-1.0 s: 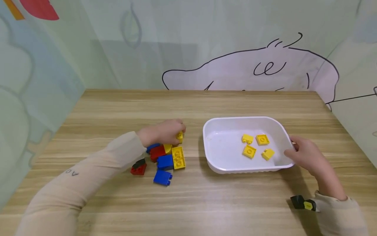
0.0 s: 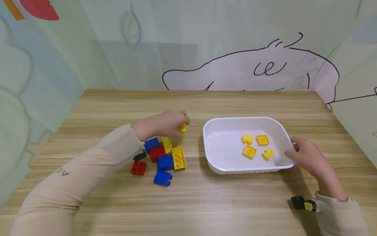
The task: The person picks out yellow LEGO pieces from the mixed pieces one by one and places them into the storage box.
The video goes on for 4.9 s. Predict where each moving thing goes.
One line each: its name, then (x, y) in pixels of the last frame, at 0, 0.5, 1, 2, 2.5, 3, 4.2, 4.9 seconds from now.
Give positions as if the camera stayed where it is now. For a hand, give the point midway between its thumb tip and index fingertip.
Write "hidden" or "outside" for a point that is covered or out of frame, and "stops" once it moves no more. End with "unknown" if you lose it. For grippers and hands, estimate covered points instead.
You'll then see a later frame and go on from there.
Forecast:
small yellow sloped brick: (183, 128) (191, 127) (201, 125) (226, 128) (235, 132) (239, 134) (239, 137) (238, 140)
left hand: (179, 129) (187, 129) (197, 128) (220, 131) (230, 133) (234, 135) stops

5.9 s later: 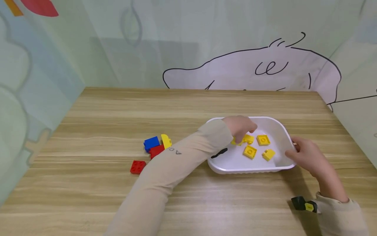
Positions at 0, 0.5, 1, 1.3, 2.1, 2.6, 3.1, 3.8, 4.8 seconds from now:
long yellow curved brick: (166, 141) (166, 141) (166, 141) (166, 141) (166, 141) (169, 142) (170, 142) (173, 136) (157, 109)
left hand: (236, 138) (233, 137) (219, 136) (202, 132) (168, 145) (166, 148) (166, 147) (169, 139) (154, 114)

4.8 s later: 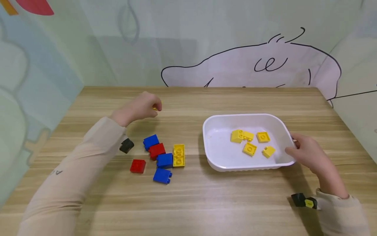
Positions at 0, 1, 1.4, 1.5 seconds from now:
long yellow curved brick: (155, 108) (155, 100) (156, 99) hidden
left hand: (153, 113) (150, 102) (150, 101) unknown

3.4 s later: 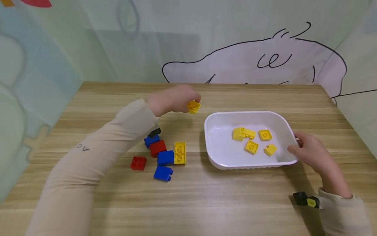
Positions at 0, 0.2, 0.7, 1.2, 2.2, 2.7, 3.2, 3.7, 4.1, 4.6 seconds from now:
long yellow curved brick: (194, 106) (200, 108) (225, 116) (249, 136) (243, 149) (244, 149) (243, 150) (243, 150) (240, 146) (240, 146)
left hand: (186, 109) (192, 110) (216, 118) (238, 135) (234, 148) (235, 146) (235, 146) (236, 146) (234, 144) (216, 130)

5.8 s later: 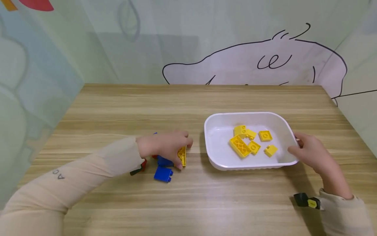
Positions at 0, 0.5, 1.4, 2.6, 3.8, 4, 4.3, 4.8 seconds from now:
long yellow rectangular brick: (182, 156) (183, 157) (186, 149) (223, 136) (226, 141) (226, 142) stops
left hand: (180, 157) (179, 160) (183, 150) (218, 139) (218, 144) (217, 145) stops

